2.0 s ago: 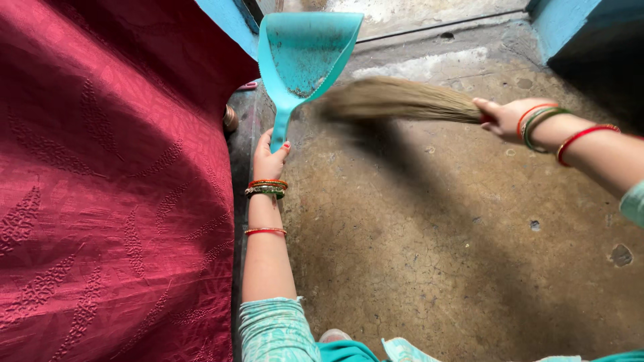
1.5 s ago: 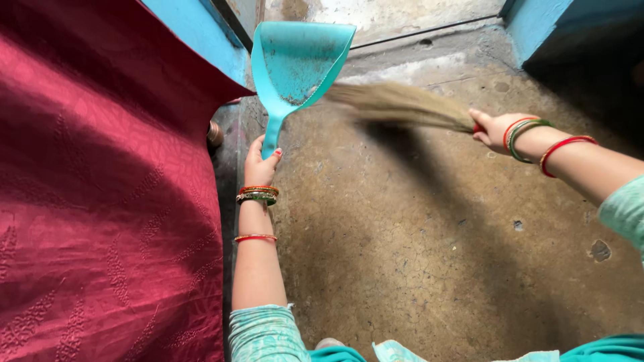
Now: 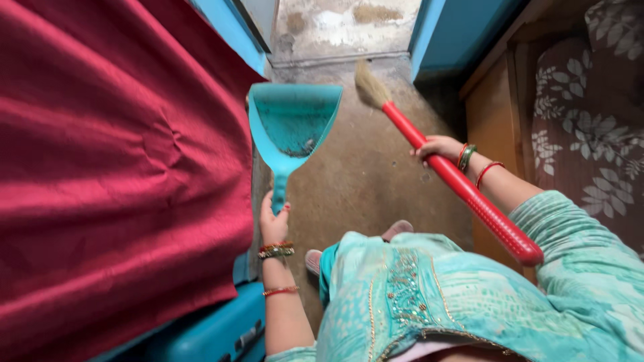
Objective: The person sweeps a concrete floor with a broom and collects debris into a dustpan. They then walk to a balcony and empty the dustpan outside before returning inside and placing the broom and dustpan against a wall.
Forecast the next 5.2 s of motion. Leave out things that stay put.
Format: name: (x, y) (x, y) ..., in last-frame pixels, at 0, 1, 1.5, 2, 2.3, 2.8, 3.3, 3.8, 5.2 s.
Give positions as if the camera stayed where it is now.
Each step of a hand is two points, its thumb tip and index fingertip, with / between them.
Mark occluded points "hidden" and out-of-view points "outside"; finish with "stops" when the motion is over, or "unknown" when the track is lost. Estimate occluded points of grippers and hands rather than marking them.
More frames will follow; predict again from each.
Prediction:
turquoise plastic dustpan: (292, 131) (257, 215) (276, 189) (284, 166) (283, 160) (272, 156) (236, 79) (220, 44) (241, 21)
grass broom with red handle: (421, 144) (368, 266) (413, 160) (405, 152) (392, 172) (373, 130) (341, 98) (309, 113) (347, 72)
left hand: (287, 204)/(276, 192) (262, 291)/(252, 278) (297, 262)/(283, 252) (305, 239)/(290, 230) (306, 234)/(290, 225) (295, 225)/(278, 217) (235, 156)/(221, 143) (217, 115)/(207, 103) (228, 91)/(222, 79)
right hand: (418, 151)/(413, 150) (391, 276)/(376, 245) (425, 154)/(415, 153) (432, 167)/(428, 170) (422, 169)/(422, 175) (397, 142)/(389, 141) (353, 112)/(356, 116) (333, 106)/(333, 113) (362, 95)/(364, 95)

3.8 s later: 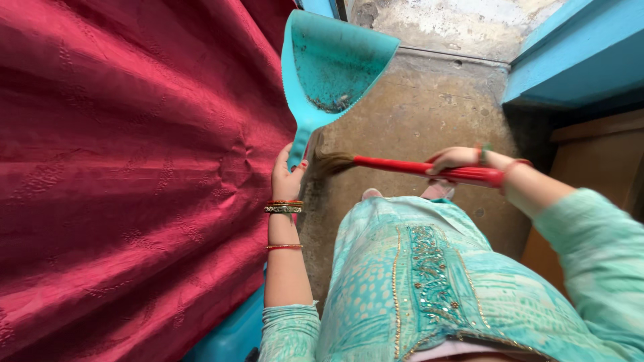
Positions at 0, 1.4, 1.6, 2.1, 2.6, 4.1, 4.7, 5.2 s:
turquoise plastic dustpan: (328, 80) (358, 52) (361, 30) outside outside outside outside outside
grass broom with red handle: (401, 167) (458, 130) (464, 98) (463, 18) (514, 3) (490, 210) (462, 129) (506, 204)
left hand: (306, 162)/(298, 145) (322, 132)/(317, 114) (325, 110)/(321, 92) (346, 21)/outside outside outside outside outside
right hand: (432, 172)/(427, 172) (469, 166)/(469, 161) (472, 143)/(475, 127) (469, 54)/(469, 48) (521, 29)/(515, 32) (471, 225)/(456, 220) (437, 139)/(432, 139) (476, 216)/(464, 215)

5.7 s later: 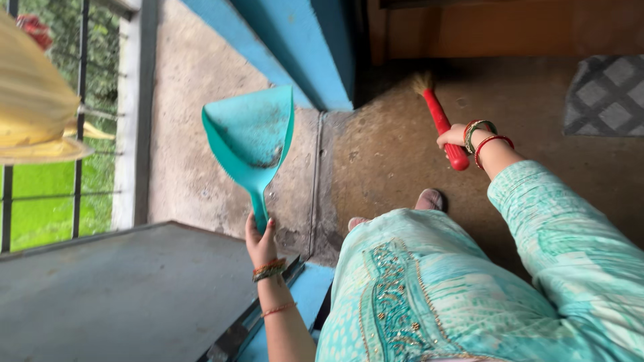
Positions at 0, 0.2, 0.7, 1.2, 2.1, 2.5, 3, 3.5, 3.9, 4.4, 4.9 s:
turquoise plastic dustpan: (253, 145) (247, 142) (239, 154) (226, 160) (179, 210) (162, 229) (171, 252) (222, 268) (279, 254) (298, 274) (289, 270)
grass broom with red handle: (439, 117) (412, 133) (440, 115) (366, 170) (293, 166) (265, 198) (239, 159) (225, 155) (338, 144) (349, 150) (316, 170)
left hand: (271, 220)/(258, 209) (268, 218)/(255, 207) (262, 225)/(248, 215) (256, 233)/(241, 224) (227, 266)/(212, 261) (216, 276)/(200, 276) (245, 268)/(230, 277) (297, 270)/(285, 284) (349, 264)/(332, 277) (374, 275)/(356, 289) (369, 279)/(353, 291)
right hand: (442, 146)/(446, 148) (432, 165)/(436, 159) (463, 151)/(465, 142) (404, 183)/(394, 174) (324, 171)/(320, 172) (279, 185)/(288, 191) (249, 156)/(257, 158) (250, 139)/(244, 146) (332, 106)/(337, 119) (366, 117)/(358, 127) (326, 144)/(326, 149)

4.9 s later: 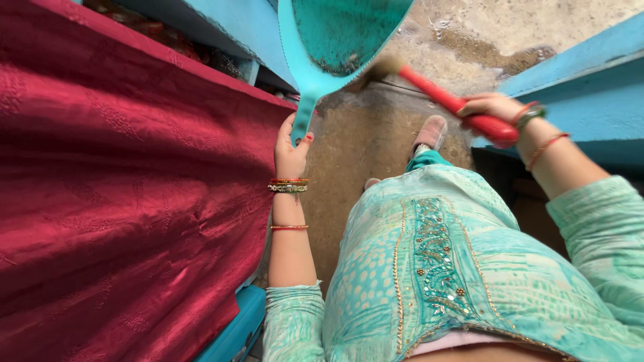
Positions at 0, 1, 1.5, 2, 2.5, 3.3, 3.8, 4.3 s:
turquoise plastic dustpan: (334, 42) outside outside outside outside outside outside outside
grass broom with red handle: (435, 93) outside outside outside outside outside outside outside
left hand: (312, 132)/(302, 113) outside outside outside outside outside outside outside
right hand: (464, 110)/(455, 108) outside outside outside outside outside outside outside

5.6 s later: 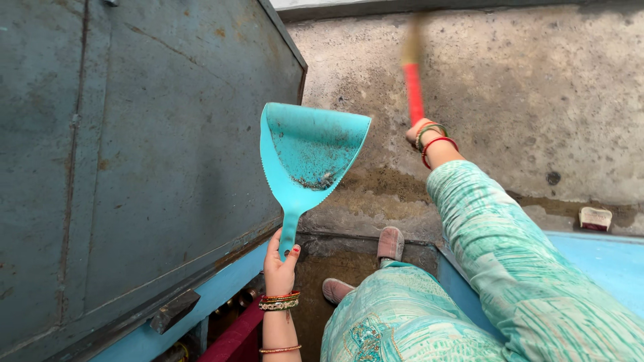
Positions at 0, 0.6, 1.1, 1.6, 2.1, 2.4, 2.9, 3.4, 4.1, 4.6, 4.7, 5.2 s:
turquoise plastic dustpan: (309, 163) (278, 169) (266, 175) (243, 212) (233, 225) (236, 240) (234, 246) (245, 245) (253, 237) (276, 185) (293, 171) (378, 114)
grass broom with red handle: (413, 82) (392, 104) (355, 140) (383, 197) (351, 192) (361, 227) (333, 277) (376, 282) (406, 267) (521, 201) (520, 206) (465, 158)
left hand: (298, 246)/(288, 228) (280, 256)/(267, 240) (269, 263)/(256, 248) (250, 298)/(237, 281) (233, 310)/(221, 292) (227, 320)/(216, 300) (226, 323)/(218, 305) (234, 322)/(229, 302) (239, 316)/(233, 297) (262, 267)/(257, 249) (274, 253)/(269, 234) (330, 187)/(329, 167)
right hand: (413, 135)/(417, 134) (393, 166)/(396, 162) (389, 175)/(388, 174) (364, 234)/(369, 235) (382, 238)/(377, 240) (358, 260)/(362, 262) (382, 324)/(383, 325) (415, 346)/(423, 341) (465, 323)/(477, 296) (491, 231)/(495, 233) (480, 224)/(487, 226) (483, 225)/(490, 215)

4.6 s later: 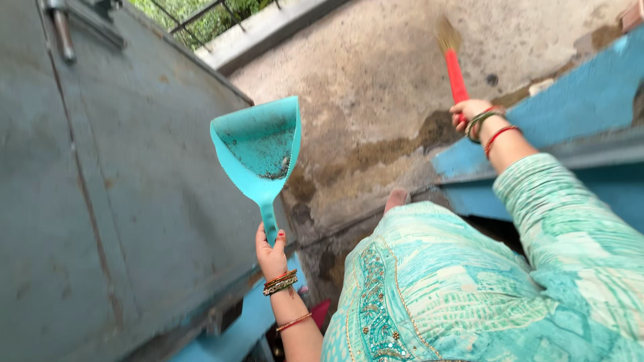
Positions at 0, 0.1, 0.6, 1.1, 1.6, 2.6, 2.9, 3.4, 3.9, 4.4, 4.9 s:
turquoise plastic dustpan: (260, 155) (268, 137) (308, 60) (303, 26) outside outside outside outside outside outside outside
grass broom with red handle: (455, 72) (457, 78) (396, 68) (466, 35) (337, 11) outside outside outside outside outside outside
left hand: (282, 230)/(271, 219) (286, 213)/(274, 202) (302, 135)/(294, 122) (280, 95)/(275, 81) (243, 65)/(234, 52) outside outside outside outside outside outside
right hand: (450, 110)/(454, 110) (440, 112)/(446, 110) (440, 107)/(442, 98) (442, 73)/(448, 74) (359, 28)/(360, 30) outside outside outside outside outside outside

